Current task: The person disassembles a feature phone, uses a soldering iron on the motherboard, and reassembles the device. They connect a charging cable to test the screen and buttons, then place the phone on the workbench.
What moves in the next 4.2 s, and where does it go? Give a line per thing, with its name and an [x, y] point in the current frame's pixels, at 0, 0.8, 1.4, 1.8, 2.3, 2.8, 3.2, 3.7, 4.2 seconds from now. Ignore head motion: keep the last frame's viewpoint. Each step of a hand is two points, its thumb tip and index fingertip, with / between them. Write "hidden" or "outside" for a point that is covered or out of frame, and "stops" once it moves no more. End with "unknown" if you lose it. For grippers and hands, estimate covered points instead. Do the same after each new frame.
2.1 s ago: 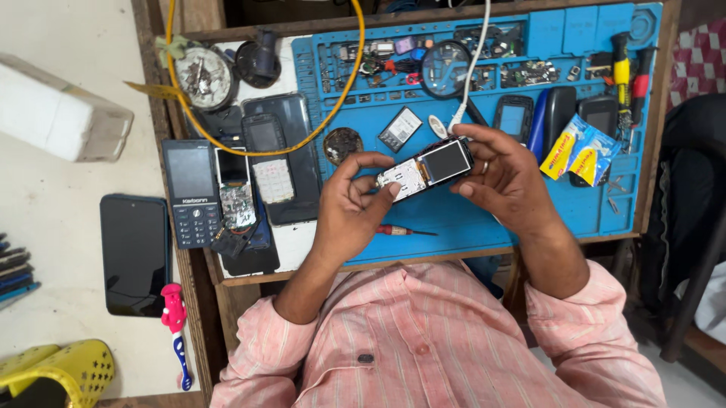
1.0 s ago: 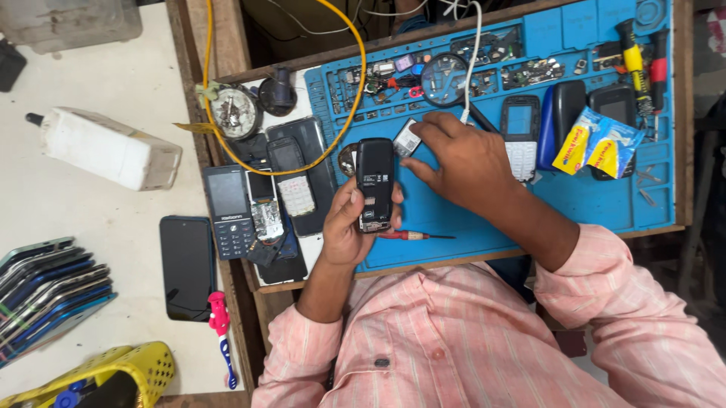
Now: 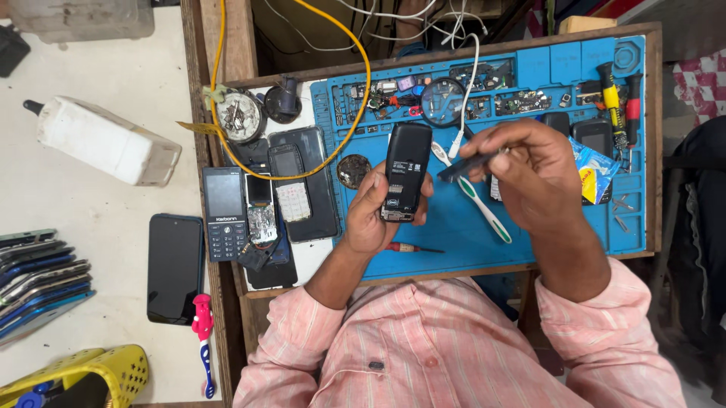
black feature phone without front cover: [406, 172] [407, 168] [422, 145] [438, 149] [428, 154] [435, 156] [439, 150] [435, 138] [444, 139]
phone battery with white label: [467, 165] [410, 186] hidden hidden hidden hidden hidden hidden hidden
left hand: [371, 179]/[419, 170] [380, 177]/[417, 161] [438, 170]/[410, 180] [448, 176]/[425, 164] [435, 175]/[429, 141] [441, 181]/[434, 150] [447, 174]/[439, 139] [442, 160]/[437, 127] [447, 168]/[432, 129]
right hand: [489, 161]/[486, 150] [413, 216]/[409, 163] [426, 213]/[435, 161] [446, 195]/[445, 158] [442, 198]/[443, 161] [446, 177]/[447, 163] [449, 169]/[451, 156] [447, 157]/[449, 144] [457, 158]/[456, 147]

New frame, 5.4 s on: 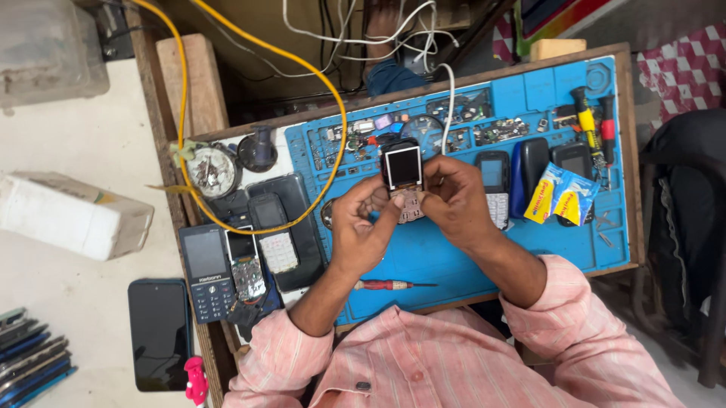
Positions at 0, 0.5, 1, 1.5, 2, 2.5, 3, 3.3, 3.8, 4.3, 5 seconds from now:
black feature phone without front cover: [404, 180] [405, 180] [404, 181] [404, 182] [408, 183] [402, 180] [371, 169] [362, 167] [335, 166] [333, 164] [329, 168]
white charging cable: [449, 113] [449, 113] [449, 113] [449, 113] [449, 113] [449, 113] [449, 113] [452, 136] [444, 156] stops
left hand: [402, 200]/[400, 176] [413, 206]/[403, 181] [410, 207]/[387, 173] [410, 207]/[386, 178] [411, 210]/[390, 180] [408, 205]/[393, 178] [385, 191]/[370, 168] [375, 191]/[359, 160] [342, 176]/[343, 159] [345, 173]/[336, 156] [352, 177]/[330, 157]
right hand: [418, 197]/[420, 186] [419, 194]/[419, 187] [419, 195]/[417, 187] [420, 196]/[418, 190] [422, 195]/[419, 188] [416, 196]/[416, 186] [465, 184]/[452, 173] [451, 191]/[434, 183] [394, 207]/[405, 202] [387, 200]/[398, 205] [393, 201]/[402, 207]

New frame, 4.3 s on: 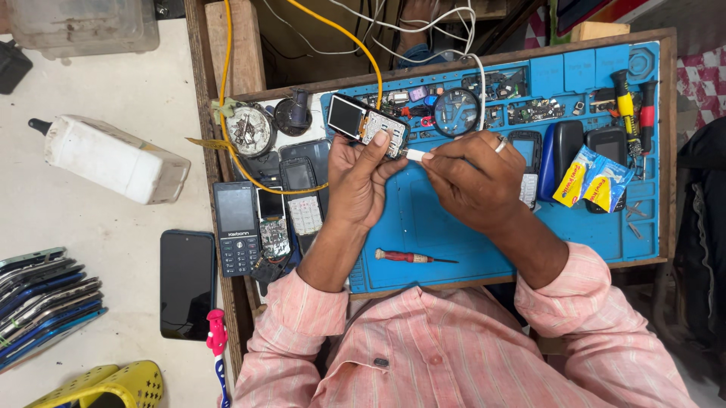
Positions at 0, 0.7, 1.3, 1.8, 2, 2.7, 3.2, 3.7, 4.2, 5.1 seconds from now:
black feature phone without front cover: [368, 126] [364, 129] [367, 129] [370, 127] [370, 125] [374, 138] [380, 135] [420, 149] [451, 116] [462, 135]
white charging cable: [482, 110] [482, 110] [488, 102] [501, 105] [506, 103] [504, 92] [496, 92] [500, 57] stops
left hand: [379, 135]/[370, 119] [386, 138]/[365, 119] [396, 138]/[363, 111] [399, 139]/[369, 115] [400, 140]/[368, 112] [402, 150]/[369, 122] [406, 151]/[379, 126] [436, 174]/[422, 140] [445, 160]/[437, 128] [449, 170]/[445, 143]
right hand: [420, 160]/[432, 164] [425, 164]/[434, 167] [427, 164]/[432, 165] [430, 166]/[431, 165] [431, 165]/[433, 164] [432, 170]/[440, 165] [431, 171]/[436, 170] [444, 161]/[440, 145] [464, 139]/[456, 135] [472, 141]/[501, 89]

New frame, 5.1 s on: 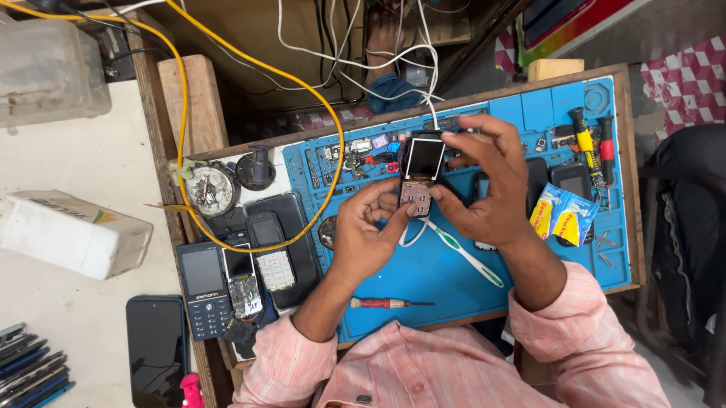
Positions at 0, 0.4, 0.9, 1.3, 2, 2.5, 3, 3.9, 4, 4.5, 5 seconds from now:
black feature phone without front cover: [420, 176] [420, 172] [428, 179] [429, 178] [438, 184] [438, 184] [418, 173] [423, 177] [424, 177] [425, 176] [421, 172]
left hand: [412, 207]/[406, 180] [411, 207]/[405, 178] [415, 212]/[412, 183] [418, 213]/[415, 185] [422, 214]/[422, 188] [422, 215]/[422, 188] [407, 210]/[404, 180] [418, 209]/[411, 183] stops
right hand: [428, 184]/[450, 133] [448, 196]/[441, 198] [442, 163]/[454, 129] [443, 158]/[452, 129] [429, 168]/[431, 142] [423, 168]/[426, 146] [424, 228]/[423, 173] [444, 151]/[438, 135] [445, 152]/[438, 135] [444, 150]/[438, 134] [432, 170]/[443, 115]

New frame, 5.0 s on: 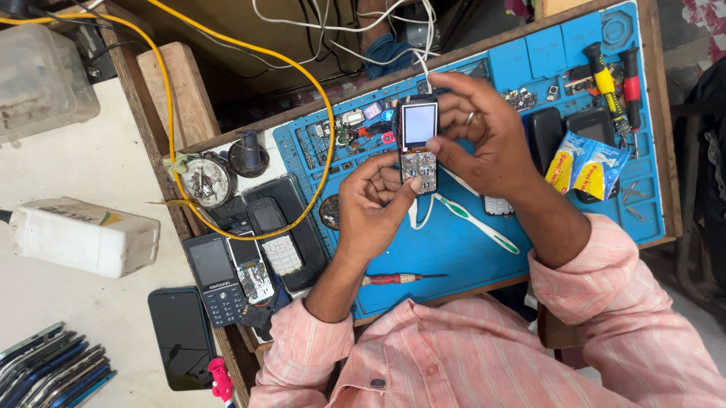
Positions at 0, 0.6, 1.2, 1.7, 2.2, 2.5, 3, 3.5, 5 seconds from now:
black feature phone without front cover: [417, 145] [424, 148] [424, 149] [408, 141] [405, 145] [402, 147] [409, 149] [391, 168] [395, 165]
left hand: [419, 183]/[408, 156] [421, 186]/[411, 158] [422, 186]/[414, 160] [410, 179]/[401, 154] [412, 180]/[398, 153] [407, 175]/[400, 157] stops
right hand: [428, 142]/[433, 80] [420, 156]/[422, 94] [425, 154]/[424, 93] [428, 167]/[416, 112] [427, 170]/[412, 140] [424, 169]/[413, 147] [430, 168]/[422, 156] [419, 183]/[409, 168] [416, 177]/[407, 161]

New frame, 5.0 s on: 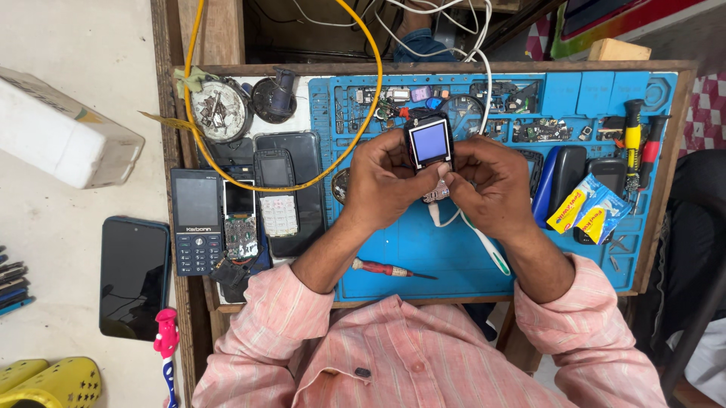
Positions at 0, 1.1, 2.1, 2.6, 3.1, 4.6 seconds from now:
black feature phone without front cover: [431, 154] [434, 154] [444, 142] [456, 131] [454, 126] [374, 203]
left hand: [444, 169]/[438, 151] [444, 171]/[440, 146] [443, 169]/[438, 145] [444, 168]/[433, 136] [444, 171]/[426, 128] [231, 232]/[214, 219]
right hand: [446, 172]/[444, 154] [447, 173]/[450, 151] [458, 158]/[462, 147] [465, 152]/[468, 141] [470, 152]/[467, 135] [366, 213]/[353, 192]

